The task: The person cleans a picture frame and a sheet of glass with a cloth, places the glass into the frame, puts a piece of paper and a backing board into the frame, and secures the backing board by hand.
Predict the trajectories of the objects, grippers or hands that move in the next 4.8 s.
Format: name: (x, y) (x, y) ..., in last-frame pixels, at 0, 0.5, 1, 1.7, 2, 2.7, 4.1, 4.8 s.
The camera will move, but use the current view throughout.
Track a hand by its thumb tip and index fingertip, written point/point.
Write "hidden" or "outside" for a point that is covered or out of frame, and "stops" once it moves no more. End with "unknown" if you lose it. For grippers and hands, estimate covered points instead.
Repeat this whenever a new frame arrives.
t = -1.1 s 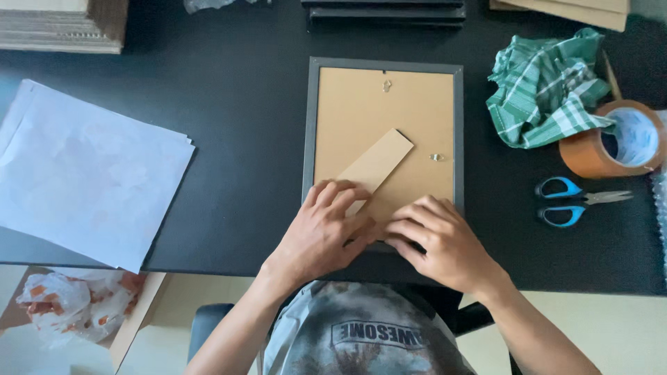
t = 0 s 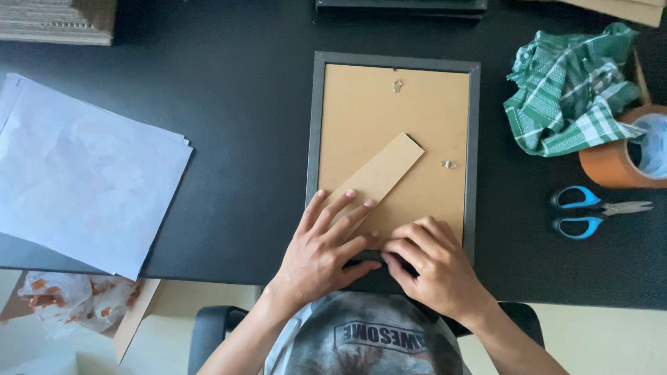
left hand: (383, 261)/(372, 241) (383, 257)/(372, 238) (385, 256)/(370, 240) (373, 261)/(366, 241) (375, 272)/(357, 243) (378, 271)/(371, 242) (380, 263)/(363, 251) (381, 265)/(361, 254)
right hand: (384, 252)/(380, 245) (384, 249)/(390, 246) (383, 250)/(391, 249) (379, 247)/(387, 249) (376, 258)/(383, 255) (378, 255)/(387, 256) (377, 255)/(382, 255) (391, 268)/(376, 255)

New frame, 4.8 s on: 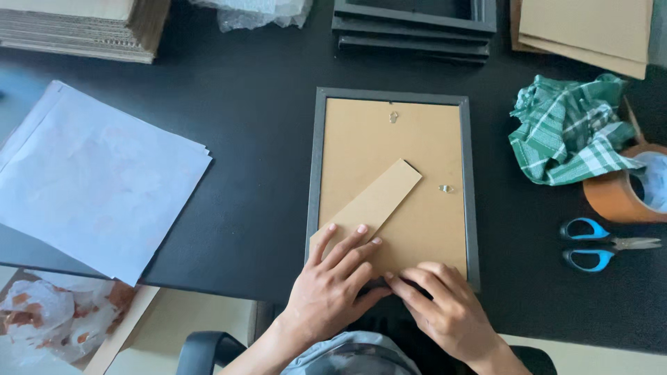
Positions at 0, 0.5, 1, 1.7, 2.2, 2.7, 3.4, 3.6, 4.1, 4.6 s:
dark picture frame with brown backing board and stand: (393, 186) (393, 186) (393, 186) (393, 186) (393, 186) (393, 186) (393, 186) (393, 186) (393, 186) (410, 184)
left hand: (391, 286)/(371, 273) (391, 288)/(368, 277) (393, 287)/(370, 277) (391, 286)/(372, 276) (394, 286)/(367, 274) (389, 281)/(372, 269) (394, 287)/(371, 277) (384, 270)/(367, 235) (340, 183)/(314, 156) (343, 170)/(324, 154)
right hand: (401, 290)/(386, 275) (394, 296)/(389, 274) (398, 294)/(389, 272) (398, 295)/(391, 275) (398, 288)/(391, 273) (394, 289)/(390, 271) (411, 281)/(408, 254) (463, 216)/(470, 187) (459, 193)/(485, 163) (479, 194)/(501, 169)

